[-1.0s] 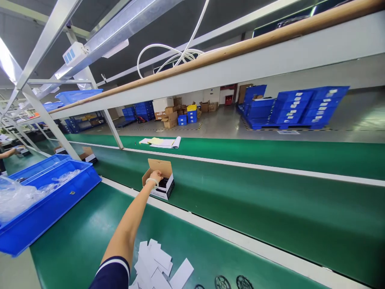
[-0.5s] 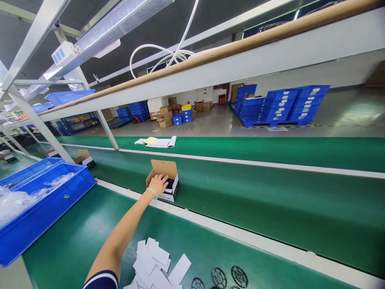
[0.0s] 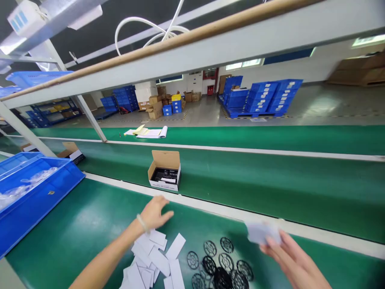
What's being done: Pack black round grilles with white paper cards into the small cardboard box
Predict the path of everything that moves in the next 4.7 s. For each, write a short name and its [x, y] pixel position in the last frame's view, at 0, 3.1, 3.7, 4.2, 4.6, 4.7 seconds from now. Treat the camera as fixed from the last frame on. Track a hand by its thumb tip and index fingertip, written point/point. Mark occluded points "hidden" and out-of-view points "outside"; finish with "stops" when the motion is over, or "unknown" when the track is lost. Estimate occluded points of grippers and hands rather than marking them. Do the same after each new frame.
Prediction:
small white pouch: [262, 233] outside stops
left hand: [172, 213]/[170, 205] outside outside outside outside outside
right hand: [270, 239]/[264, 227] outside outside outside outside outside

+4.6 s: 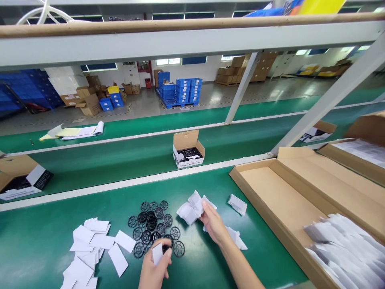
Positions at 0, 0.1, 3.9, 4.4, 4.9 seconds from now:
white paper card: [158, 255] [165, 246] [109, 171] [142, 165] [142, 165]
small white pouch: [191, 208] [189, 216] hidden [108, 161] [119, 169]
left hand: [170, 245]/[170, 241] [177, 237]/[176, 230] [100, 182]/[108, 178] unknown

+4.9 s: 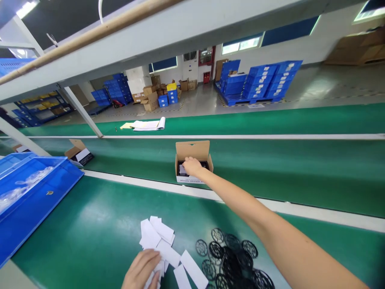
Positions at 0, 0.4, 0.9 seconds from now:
small white pouch: [183, 169] [203, 170] [203, 170]
white paper card: [194, 270] [195, 279] outside
right hand: [184, 167]/[184, 168] [239, 235]/[223, 225] [266, 267]/[253, 249]

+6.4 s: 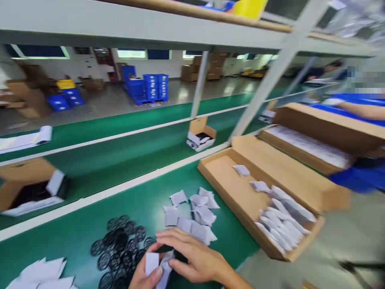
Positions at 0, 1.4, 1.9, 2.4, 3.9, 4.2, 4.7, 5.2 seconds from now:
small white pouch: [166, 269] hidden hidden [176, 204] [126, 167] stops
black round grille: hidden hidden hidden hidden hidden [141, 236] [141, 234] [131, 259]

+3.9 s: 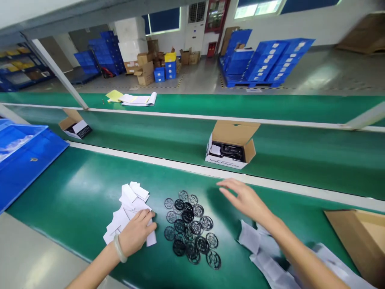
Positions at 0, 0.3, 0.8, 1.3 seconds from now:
white paper card: [150, 234] [146, 226] [147, 230] [150, 226]
black round grille: hidden [208, 222] [216, 224] [206, 239]
left hand: [144, 229]/[154, 228] [142, 237]/[156, 231] [146, 232]/[150, 221] [151, 234]/[153, 221]
right hand: [222, 190]/[216, 188] [212, 230]/[202, 213] [216, 229]/[211, 214] [204, 243]/[200, 227]

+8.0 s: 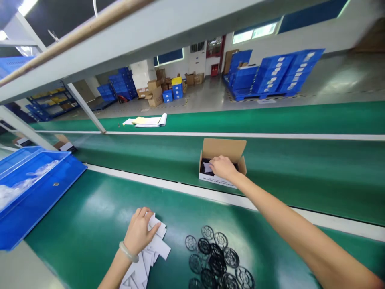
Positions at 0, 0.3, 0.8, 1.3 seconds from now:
white paper card: [229, 178] [245, 183] stops
small white pouch: [208, 167] [226, 178] stops
white paper card: hidden [156, 227] [155, 231] outside
black round grille: [221, 240] [221, 240] [225, 242] outside
left hand: [159, 224]/[157, 217] [158, 236]/[158, 219] [157, 230]/[156, 230] [197, 286]/[202, 287]
right hand: [210, 166]/[210, 167] [220, 215]/[209, 209] [229, 240]/[218, 233] outside/[228, 275]

